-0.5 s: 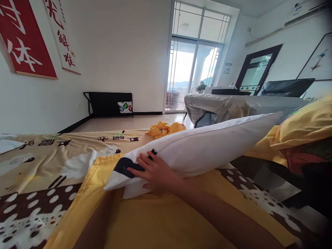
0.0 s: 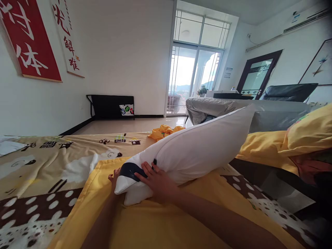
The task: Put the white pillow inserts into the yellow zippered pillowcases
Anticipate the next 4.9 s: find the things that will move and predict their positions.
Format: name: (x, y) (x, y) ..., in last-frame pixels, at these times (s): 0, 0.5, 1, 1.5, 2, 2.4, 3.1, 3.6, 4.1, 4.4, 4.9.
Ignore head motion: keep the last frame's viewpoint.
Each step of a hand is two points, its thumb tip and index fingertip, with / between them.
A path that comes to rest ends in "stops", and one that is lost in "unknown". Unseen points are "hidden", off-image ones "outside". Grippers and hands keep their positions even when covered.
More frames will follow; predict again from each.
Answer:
white pillow insert: (189, 152) (182, 148) (176, 145) (175, 145) (174, 145) (174, 143) (172, 137) (194, 151) (208, 168) (204, 169) (205, 171)
yellow zippered pillowcase: (156, 221) (156, 221) (156, 221) (156, 221) (156, 221) (156, 221) (163, 202) (171, 193) (148, 198) (136, 201) (142, 208)
right hand: (146, 186)/(136, 173) (144, 170)/(135, 162) (148, 168)/(137, 153) (147, 163)/(140, 151) (149, 174)/(138, 154) (144, 164)/(142, 158) (154, 132)/(156, 127) (161, 135)/(157, 130) (157, 171)/(150, 165) (157, 176)/(149, 164) (153, 182)/(142, 161)

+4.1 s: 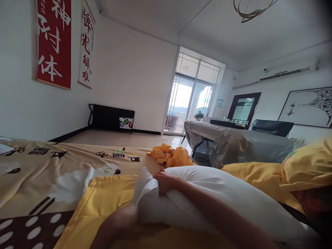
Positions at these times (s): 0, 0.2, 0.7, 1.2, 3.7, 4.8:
white pillow insert: (218, 197) (214, 197) (216, 201) (218, 200) (240, 214) (227, 209)
yellow zippered pillowcase: (146, 232) (132, 235) (137, 245) outside outside (134, 233)
right hand: (162, 196)/(155, 188) (162, 202)/(154, 187) (159, 209)/(148, 182) (153, 212)/(148, 201) (162, 233)/(147, 213) (157, 185)/(153, 176)

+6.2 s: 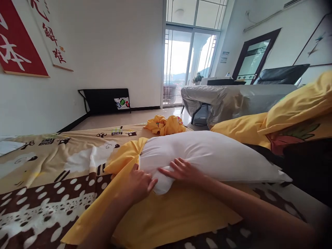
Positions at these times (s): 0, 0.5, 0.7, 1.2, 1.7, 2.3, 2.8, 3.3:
white pillow insert: (207, 158) (209, 160) (209, 161) (210, 164) (205, 163) (197, 164) (194, 158) (194, 158)
yellow zippered pillowcase: (150, 211) (147, 193) (146, 194) (143, 189) (142, 189) (137, 187) (143, 185) (150, 177)
left hand: (157, 178)/(149, 185) (178, 162)/(172, 170) (176, 167)/(171, 177) (129, 199)/(119, 217) (128, 203)/(128, 211) (137, 202)/(132, 214) (111, 169)/(113, 175) (113, 150)/(113, 149)

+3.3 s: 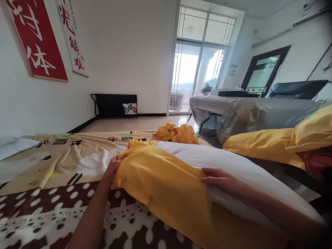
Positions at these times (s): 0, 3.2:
yellow zippered pillowcase: (171, 190) (158, 189)
left hand: (129, 157)/(128, 155) (122, 160)/(123, 158)
right hand: (198, 182)/(194, 184) (128, 157)/(128, 160)

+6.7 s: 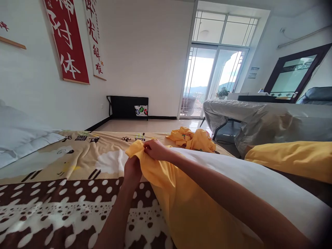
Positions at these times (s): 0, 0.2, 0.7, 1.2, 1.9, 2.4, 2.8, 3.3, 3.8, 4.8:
yellow zippered pillowcase: (187, 204) (186, 203) (183, 201) (182, 204) (174, 199) (175, 193) (181, 200) (185, 199) stops
left hand: (140, 153)/(144, 151) (145, 154)/(145, 153) (141, 158)/(140, 156) (144, 168)/(137, 173) (139, 168)/(139, 165) (143, 160)/(142, 153) unknown
right hand: (145, 151)/(144, 154) (147, 152)/(147, 155) (147, 148)/(147, 150) (148, 151)/(140, 151) (147, 147)/(145, 149) (158, 139)/(156, 138) (144, 162)/(150, 161) (154, 149)/(155, 152) (161, 150)/(162, 151) (169, 149)/(170, 150)

